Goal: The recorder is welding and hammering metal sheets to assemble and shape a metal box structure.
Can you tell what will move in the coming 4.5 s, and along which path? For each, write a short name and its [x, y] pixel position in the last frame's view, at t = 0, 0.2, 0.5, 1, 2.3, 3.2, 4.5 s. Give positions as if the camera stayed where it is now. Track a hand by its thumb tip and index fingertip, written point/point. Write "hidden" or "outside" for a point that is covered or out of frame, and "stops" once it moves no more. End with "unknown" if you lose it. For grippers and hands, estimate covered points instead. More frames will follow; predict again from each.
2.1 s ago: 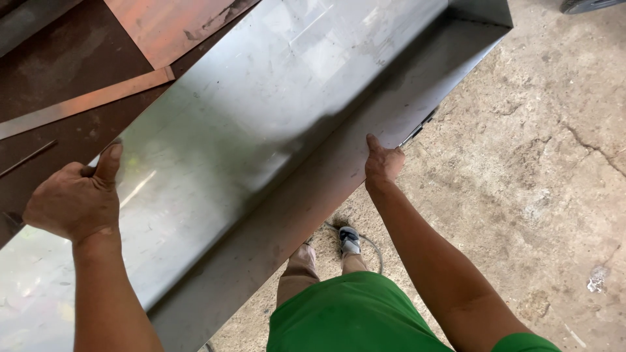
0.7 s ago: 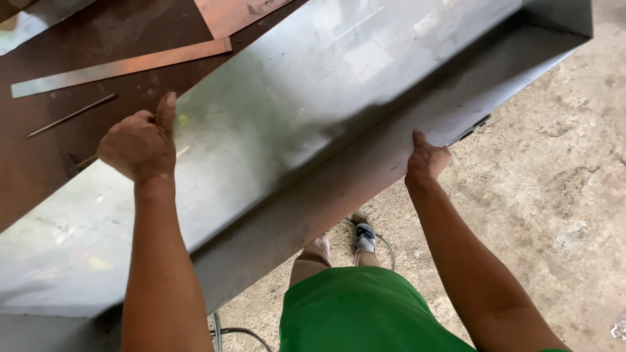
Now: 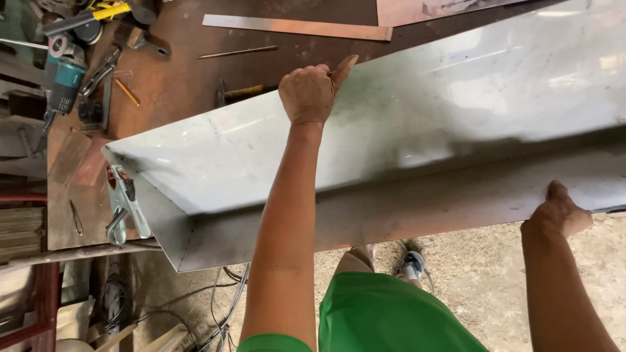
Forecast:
long stainless steel box tray: [391, 156] [389, 156] [413, 157] stops
black welding electrode holder: [611, 210] outside outside [617, 210] [617, 209] [621, 213] [612, 212]
left hand: [353, 62]/[319, 95] [350, 61]/[318, 92] [342, 57]/[309, 85] [332, 56]/[298, 93] [333, 59]/[299, 98] [333, 58]/[299, 99] [340, 59]/[305, 92]
right hand: [532, 239]/[556, 200] [550, 206]/[555, 200] [550, 187]/[549, 202] [548, 185]/[549, 208] [549, 186]/[549, 205] [552, 187]/[551, 203] [540, 219]/[544, 189]

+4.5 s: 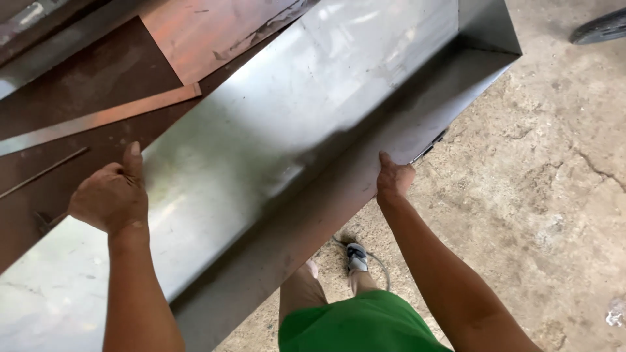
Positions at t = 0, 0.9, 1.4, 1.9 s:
long stainless steel box tray: [279, 176] [268, 153] [233, 169] [188, 226]
black welding electrode holder: [430, 147] [424, 117] [425, 118] [429, 214]
left hand: [133, 143]/[121, 187] [162, 136]/[154, 153] [138, 210]/[132, 236] outside
right hand: [394, 177]/[385, 153] [369, 125]/[388, 134] [400, 105]/[391, 120] [412, 233]/[408, 222]

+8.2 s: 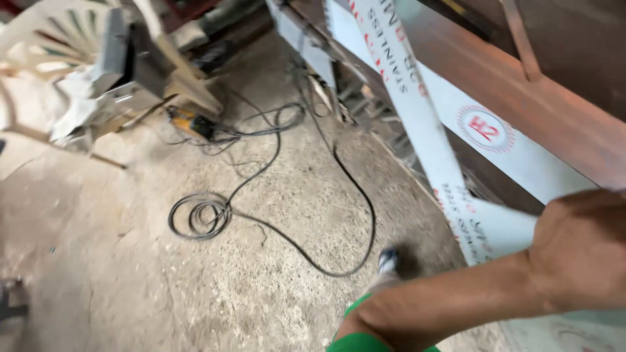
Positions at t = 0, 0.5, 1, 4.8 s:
L-shaped steel sheet: [460, 205] [270, 224] [167, 201] outside
left hand: outside [344, 239]/[331, 233] [126, 171]/[107, 193] outside

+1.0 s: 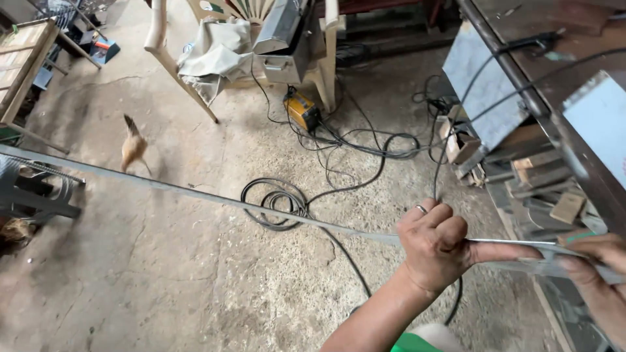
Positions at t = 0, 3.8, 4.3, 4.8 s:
L-shaped steel sheet: [391, 240] outside outside outside
left hand: [526, 252]/[450, 252] outside outside outside

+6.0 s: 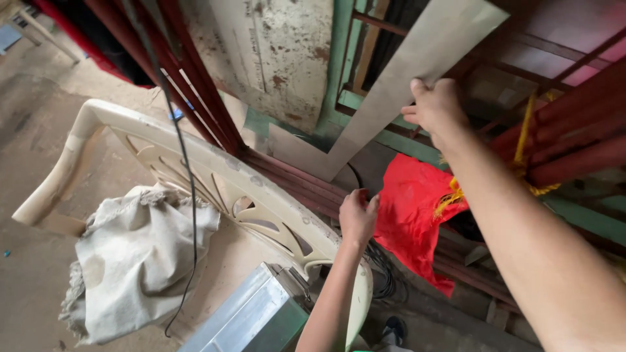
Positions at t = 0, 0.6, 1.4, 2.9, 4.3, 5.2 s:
L-shaped steel sheet: [377, 108] [371, 135] hidden hidden hidden hidden
left hand: [377, 196]/[368, 194] [292, 200]/[296, 203] outside outside outside unknown
right hand: [419, 79]/[429, 91] [492, 307]/[477, 288] outside outside unknown

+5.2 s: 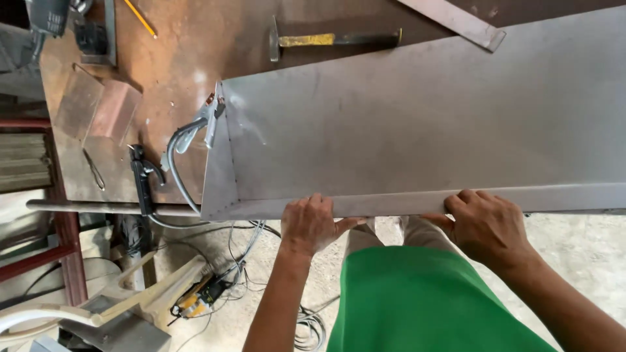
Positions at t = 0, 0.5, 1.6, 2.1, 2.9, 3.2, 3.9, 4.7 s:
long stainless steel box tray: [421, 132] [370, 131] [388, 119] [374, 112] [362, 119] [364, 125] [382, 121] [390, 126]
silver welding ground clamp: [206, 119] [206, 119] [199, 118] [206, 105] [136, 208] [240, 241] [266, 219] [254, 240]
left hand: [364, 218]/[322, 216] [362, 225]/[316, 221] [209, 123]/[166, 134] [210, 123]/[188, 121] [140, 235]/[148, 242] [248, 272]/[241, 267] [270, 243]/[261, 236] [118, 114]/[75, 101]
right hand: [425, 211]/[462, 212] [476, 217]/[494, 208] [479, 205]/[491, 196] [416, 204]/[438, 182] [397, 193]/[416, 179] [401, 191]/[424, 171] [400, 202]/[425, 184] [439, 211]/[448, 184]

